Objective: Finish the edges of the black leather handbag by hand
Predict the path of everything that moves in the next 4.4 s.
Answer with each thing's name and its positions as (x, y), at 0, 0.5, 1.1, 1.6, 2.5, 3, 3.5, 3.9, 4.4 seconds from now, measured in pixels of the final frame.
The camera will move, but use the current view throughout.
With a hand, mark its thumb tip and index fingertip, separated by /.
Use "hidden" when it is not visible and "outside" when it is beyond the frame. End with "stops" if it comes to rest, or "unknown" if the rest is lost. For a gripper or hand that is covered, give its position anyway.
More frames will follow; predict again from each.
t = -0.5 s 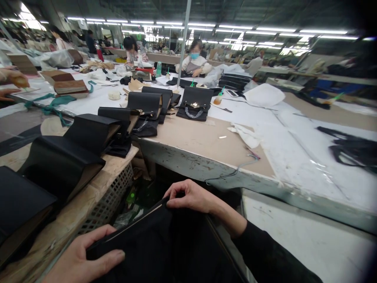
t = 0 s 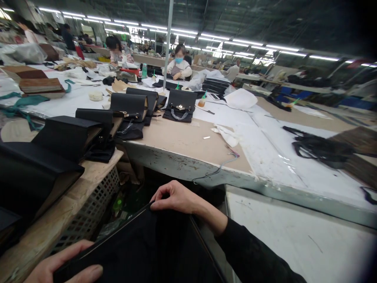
black leather handbag with fabric lining: (148, 250) (144, 255) (147, 256) (149, 252) (157, 253) (156, 253) (159, 255) (159, 259) (158, 261)
right hand: (152, 209)/(156, 208) (150, 205)/(155, 206) (151, 206)/(155, 207) (151, 206)/(154, 207) (154, 210)/(159, 211) (154, 211)/(158, 210) (162, 221)/(164, 219) (163, 225)/(165, 223) (164, 221)/(167, 220)

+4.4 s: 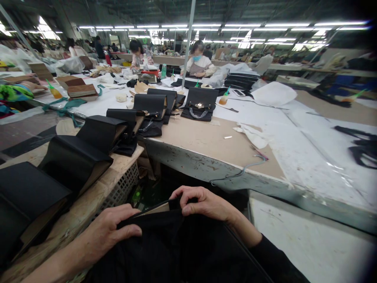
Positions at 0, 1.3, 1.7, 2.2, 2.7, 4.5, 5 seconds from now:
black leather handbag with fabric lining: (177, 248) (153, 255) (154, 255) (155, 255) (157, 257) (161, 244) (165, 244)
left hand: (142, 226)/(144, 223) (129, 231)/(120, 226) (129, 231)/(121, 228) (128, 230)/(122, 226) (134, 227)/(129, 220) unknown
right hand: (183, 212)/(185, 213) (157, 240)/(160, 238) (159, 226)/(164, 226) (162, 231)/(167, 231) (165, 239)/(170, 236) (168, 206)/(172, 209) (163, 209)/(157, 193)

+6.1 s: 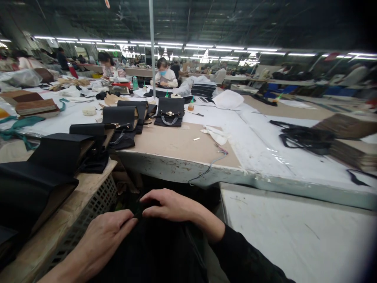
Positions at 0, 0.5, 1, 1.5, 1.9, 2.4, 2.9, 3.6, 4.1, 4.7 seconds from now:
black leather handbag with fabric lining: (150, 252) (148, 242) (154, 241) (172, 238) (176, 237) (173, 238) (174, 237) (173, 239) stops
left hand: (136, 217)/(130, 232) (144, 211)/(138, 219) unknown
right hand: (144, 218)/(141, 205) (189, 268)/(183, 238) (213, 256)/(197, 227) (217, 249)/(203, 228) (216, 239)/(206, 229) (213, 232)/(205, 232) (215, 238)/(206, 228) (212, 233)/(205, 228) (209, 229)/(205, 230) (209, 231)/(204, 233)

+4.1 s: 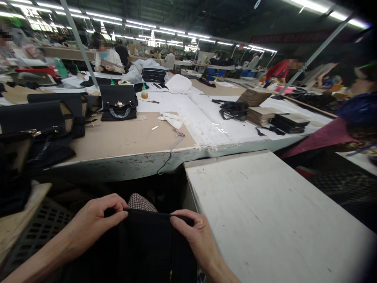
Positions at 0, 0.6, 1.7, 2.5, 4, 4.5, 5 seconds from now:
black leather handbag with fabric lining: (135, 250) (137, 250) (144, 249) (117, 252) (126, 248) (124, 250) (115, 256)
left hand: (128, 210)/(118, 221) (127, 209)/(118, 217) (135, 208)/(127, 213) (96, 225)/(95, 225) (104, 214)/(95, 227) (103, 214)/(85, 213) (81, 239)/(85, 233)
right hand: (170, 218)/(169, 219) (171, 220)/(168, 223) (161, 219)/(156, 213) (119, 224)/(108, 218) (109, 220)/(106, 222) (101, 230)/(103, 221) (99, 227)/(93, 225)

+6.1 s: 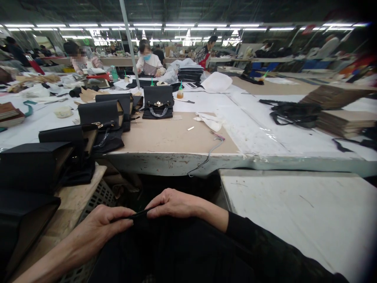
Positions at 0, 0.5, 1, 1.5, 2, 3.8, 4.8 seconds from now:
black leather handbag with fabric lining: (162, 250) (161, 261) (159, 261) (163, 258) (166, 269) (165, 273) (169, 268)
left hand: (136, 221)/(142, 221) (144, 231)/(147, 229) (134, 255)/(144, 232) (138, 259)/(154, 237) (148, 233)/(138, 255) (114, 264)/(119, 242) (138, 236)/(142, 235)
right hand: (149, 218)/(144, 216) (149, 227)/(141, 218) (155, 224)/(141, 221) (157, 231)/(148, 226) (148, 237)/(147, 232) (148, 232)/(149, 229) (146, 234)/(144, 229)

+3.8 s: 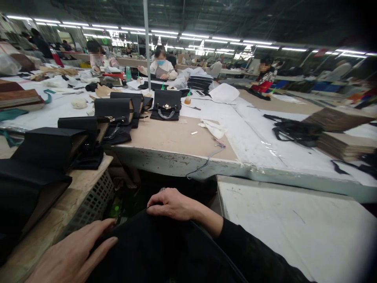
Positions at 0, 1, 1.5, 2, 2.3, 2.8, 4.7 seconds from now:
black leather handbag with fabric lining: (159, 250) (163, 246) (162, 253) (159, 253) (158, 253) (154, 249) (177, 238)
left hand: (116, 236)/(121, 220) (140, 215)/(142, 217) (137, 215)/(136, 224) (142, 213)/(145, 221) (129, 225)/(134, 226) (144, 221)/(147, 214) (169, 202)/(172, 208)
right hand: (148, 213)/(148, 213) (147, 216)/(144, 212) (150, 215)/(151, 218) (150, 214)/(146, 213) (150, 215)/(143, 214) (147, 215)/(141, 209) (181, 209)/(178, 208)

